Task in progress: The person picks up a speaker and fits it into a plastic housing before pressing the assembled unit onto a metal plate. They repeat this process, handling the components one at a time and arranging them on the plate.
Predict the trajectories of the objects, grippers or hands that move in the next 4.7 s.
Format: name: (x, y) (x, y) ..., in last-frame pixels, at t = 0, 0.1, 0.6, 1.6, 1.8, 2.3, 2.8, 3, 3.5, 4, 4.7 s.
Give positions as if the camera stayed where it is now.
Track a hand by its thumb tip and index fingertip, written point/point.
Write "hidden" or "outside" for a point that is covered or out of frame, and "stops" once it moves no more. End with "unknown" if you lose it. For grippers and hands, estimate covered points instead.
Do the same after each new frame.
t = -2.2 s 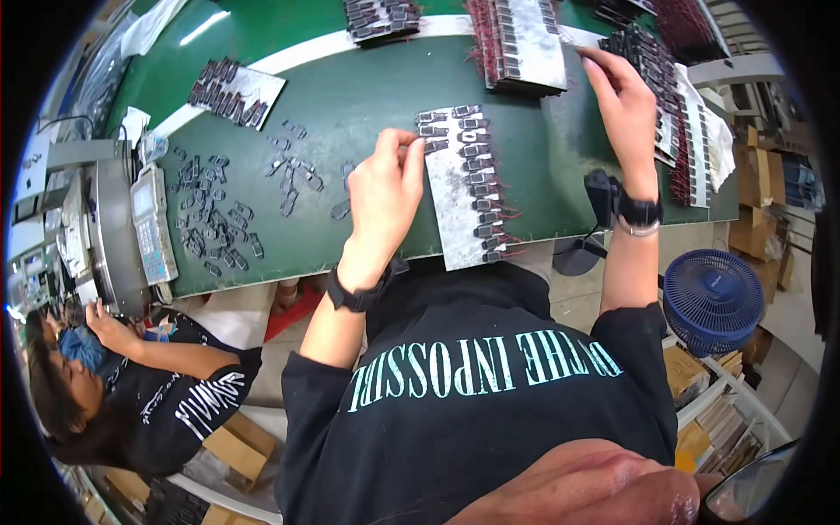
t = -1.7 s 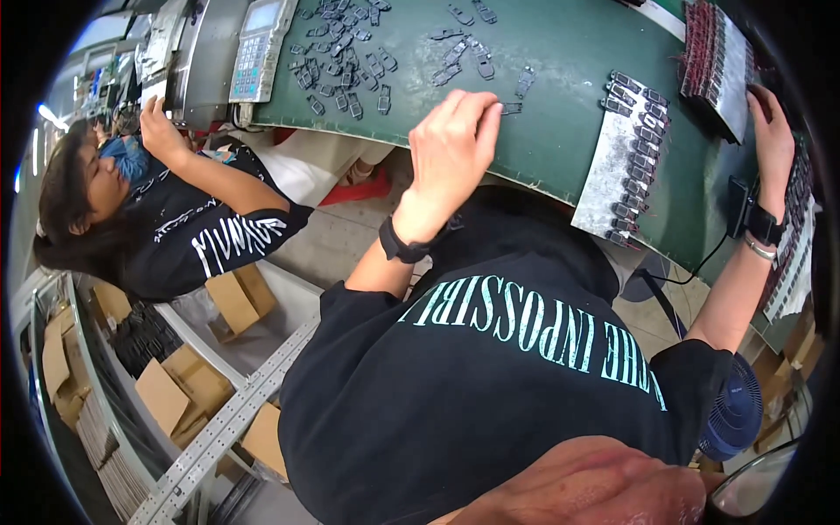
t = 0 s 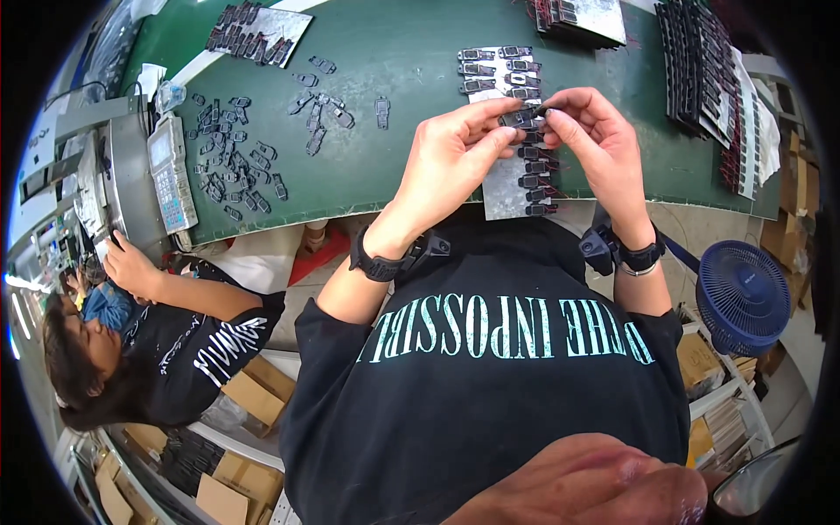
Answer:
black plastic housing: (517, 118) (514, 119) (512, 130) (484, 131) (468, 100) (476, 100) stops
small wired speaker: (529, 115) (525, 118) (515, 130) (486, 130) (470, 100) (477, 99) stops
black plastic housing: (382, 112) (382, 112) (382, 112) (382, 112) (382, 112) (382, 107) (383, 102) (380, 102) (373, 102) (387, 94) (500, 119)
small wired speaker: hidden hidden hidden hidden hidden hidden outside outside (644, 67) (577, 112) (507, 119)
left hand: (507, 134)/(512, 106) (506, 135)/(512, 107) (507, 141)/(511, 115) (476, 133)/(469, 130) (466, 104)/(453, 104) (413, 105)/(399, 106) (395, 104)/(379, 97) (390, 102)/(381, 95) (365, 108)/(360, 100) (378, 104)/(367, 99) (495, 133)/(500, 108)
right hand: (551, 122)/(544, 106) (545, 126)/(540, 110) (532, 132)/(530, 124) (553, 124)/(541, 86) (617, 54)/(610, 29) outside outside outside (648, 73)/(636, 50) (583, 116)/(571, 96) (520, 122)/(513, 107)

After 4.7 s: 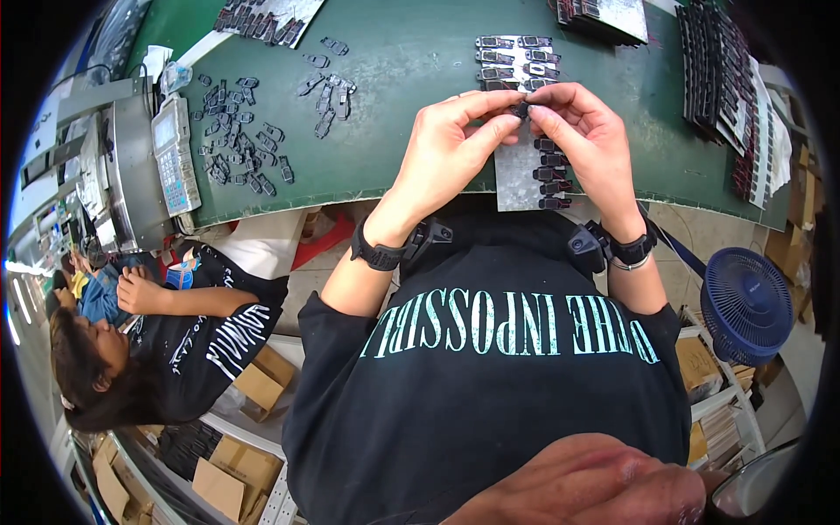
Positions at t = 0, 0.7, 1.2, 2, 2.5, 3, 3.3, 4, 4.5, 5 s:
black plastic housing: (517, 109) (511, 112) (519, 124) (506, 104) (502, 104) (498, 104) (498, 104) (498, 104) (498, 104) hidden
small wired speaker: (524, 109) (515, 113) (521, 124) (509, 104) (504, 104) (499, 104) (499, 104) (499, 104) (499, 104) hidden
black plastic housing: hidden hidden hidden hidden hidden hidden hidden (420, 63) (490, 76) (522, 115)
small wired speaker: hidden hidden hidden hidden hidden hidden outside outside (589, 58) (530, 112)
left hand: (512, 123)/(517, 98) (507, 122)/(514, 89) (512, 129)/(515, 111) (493, 106)/(490, 87) (486, 110)/(470, 73) (425, 125)/(387, 60) (417, 110)/(390, 63) (415, 72)/(406, 67) (478, 88)/(483, 74) (514, 128)/(515, 100)
right hand: (537, 113)/(530, 97) (536, 109)/(532, 96) (530, 125)/(528, 99) (626, 81)/(620, 60) (655, 66)/(646, 45) (671, 10)/outside outside outside (605, 59)/(589, 38) (542, 117)/(535, 104)

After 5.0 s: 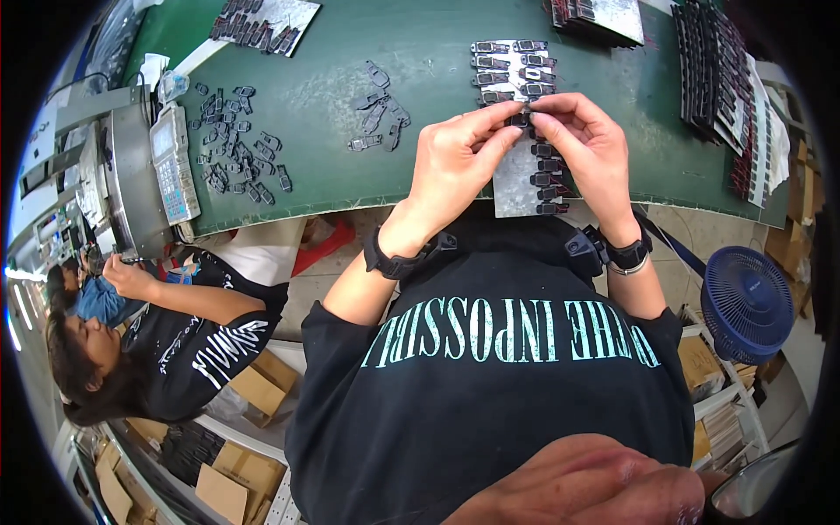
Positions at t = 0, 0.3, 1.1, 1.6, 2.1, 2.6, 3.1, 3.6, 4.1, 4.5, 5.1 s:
left hand: (511, 133)/(512, 104) (510, 131)/(511, 100) (519, 141)/(525, 115) (515, 133)/(521, 108) (516, 139)/(524, 121) (512, 132)/(517, 120) (506, 127)/(507, 119) stops
right hand: (539, 121)/(531, 108) (540, 125)/(536, 112) (544, 129)/(541, 125) (544, 128)/(539, 117) (540, 132)/(533, 114) (540, 132)/(541, 115) (537, 133)/(538, 122) (536, 131)/(534, 121) (532, 132)/(532, 122) (528, 131)/(525, 111) (534, 134)/(526, 118)

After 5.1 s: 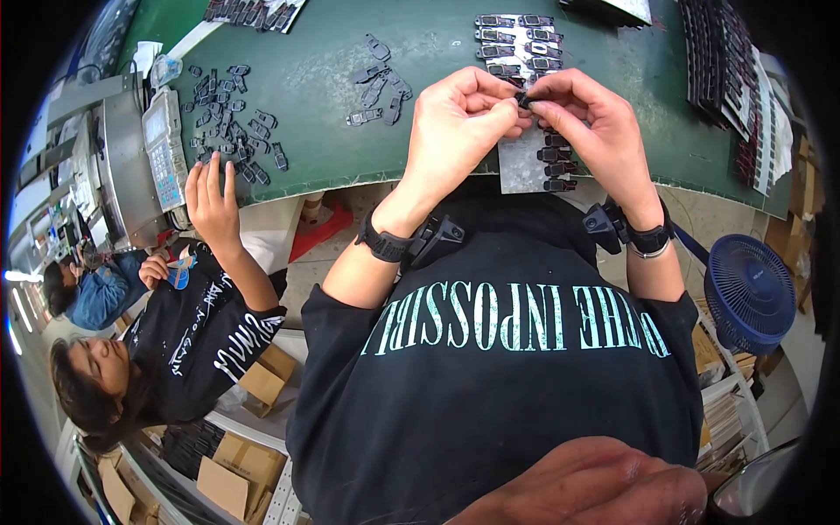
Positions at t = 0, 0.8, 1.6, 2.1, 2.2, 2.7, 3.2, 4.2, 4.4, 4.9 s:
black plastic housing: (521, 100) (549, 160) (542, 189) (538, 188) (537, 183) (524, 172) (524, 143) (518, 122) (518, 127) (524, 128)
small wired speaker: (524, 100) (552, 160) (544, 189) (539, 189) (538, 183) (532, 163) (526, 144) (521, 123) (519, 127) (525, 128)
left hand: (512, 101)/(513, 96) (528, 143)/(525, 137) (526, 193)/(531, 168) (524, 192)/(530, 162) (522, 188)/(528, 159) (514, 171)/(519, 156) (501, 137)/(507, 132) (505, 130)/(503, 118) (507, 135)/(504, 123) (515, 137)/(509, 127)
right hand: (542, 109)/(534, 92) (561, 154)/(547, 119) (558, 175)/(543, 136) (553, 176)/(539, 141) (551, 175)/(537, 146) (540, 162)/(529, 138) (540, 123)/(520, 111) (531, 127)/(519, 118) (530, 133)/(521, 123) (534, 131)/(531, 122)

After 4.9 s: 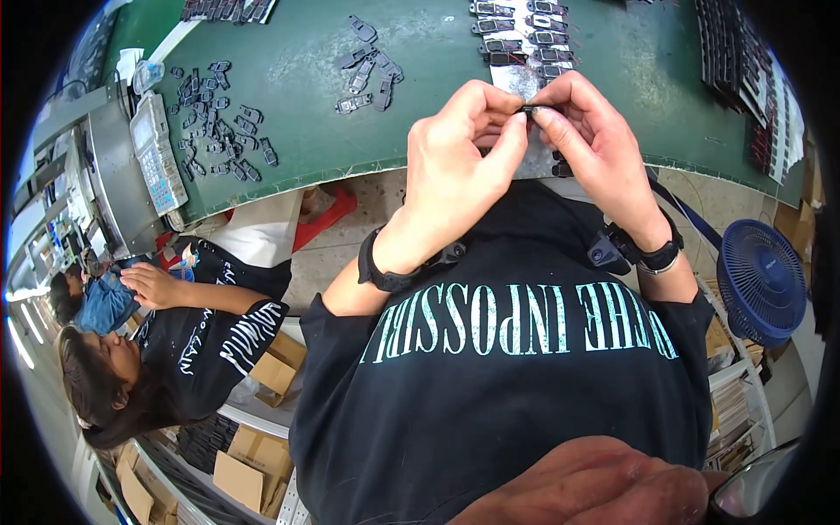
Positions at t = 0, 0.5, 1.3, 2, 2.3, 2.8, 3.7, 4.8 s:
black plastic housing: (529, 110) (528, 110) (510, 91) (511, 78) (510, 76) (510, 76) (512, 85) (517, 105)
small wired speaker: (530, 110) (527, 110) (513, 91) (512, 78) (510, 76) (510, 76) (513, 86) (518, 104)
left hand: (520, 120)/(512, 109) (505, 100)/(510, 105) (498, 84)/(487, 86) (493, 75)/(481, 83) (440, 63)/(432, 78) (448, 93)/(453, 81) (480, 107)/(495, 91) (503, 122)/(502, 108)
right hand: (540, 113)/(537, 102) (548, 95)/(518, 86) (595, 76)/(584, 50) (608, 71)/(595, 56) (666, 67)/(653, 80) (645, 59)/(631, 49) (633, 87)/(617, 74) (573, 123)/(567, 103)

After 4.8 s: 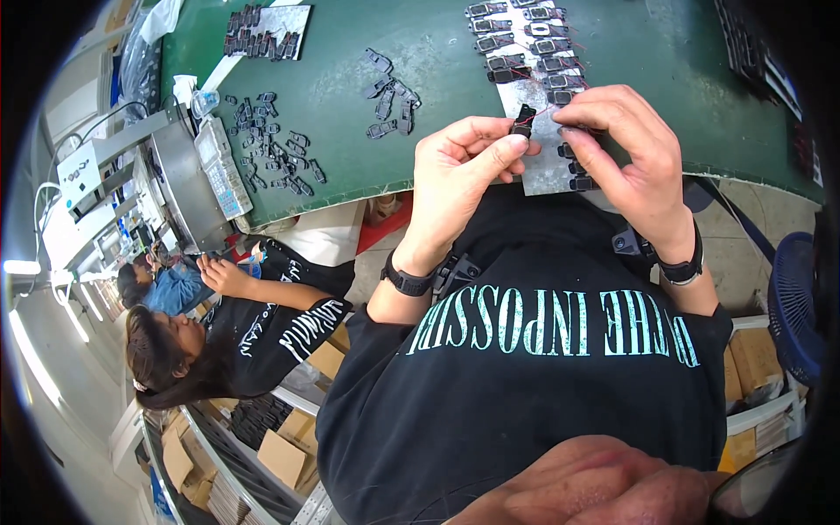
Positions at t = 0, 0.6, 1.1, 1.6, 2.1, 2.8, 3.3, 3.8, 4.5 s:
black plastic housing: (522, 123) (523, 100) (515, 98) (519, 100) (519, 100) (519, 100) (519, 100) (519, 100) hidden
small wired speaker: (524, 122) (525, 100) (517, 98) (519, 100) (519, 100) (519, 100) (519, 100) (519, 100) hidden
black plastic housing: hidden hidden hidden hidden (419, 57) (441, 69) (440, 77) (483, 77) (528, 99)
small wired speaker: hidden hidden hidden hidden hidden hidden (578, 66) (573, 69) (544, 103)
left hand: (516, 140)/(518, 125) (505, 104)/(493, 96) (499, 96)/(496, 81) (392, 65)/(379, 68) (411, 63)/(399, 58) (433, 81)/(422, 66) (432, 91)/(423, 79) (469, 95)/(462, 87) (497, 109)/(507, 94)
right hand: (582, 135)/(569, 116) (610, 106)/(593, 82) (573, 107)/(521, 77) (599, 73)/(561, 44) unknown

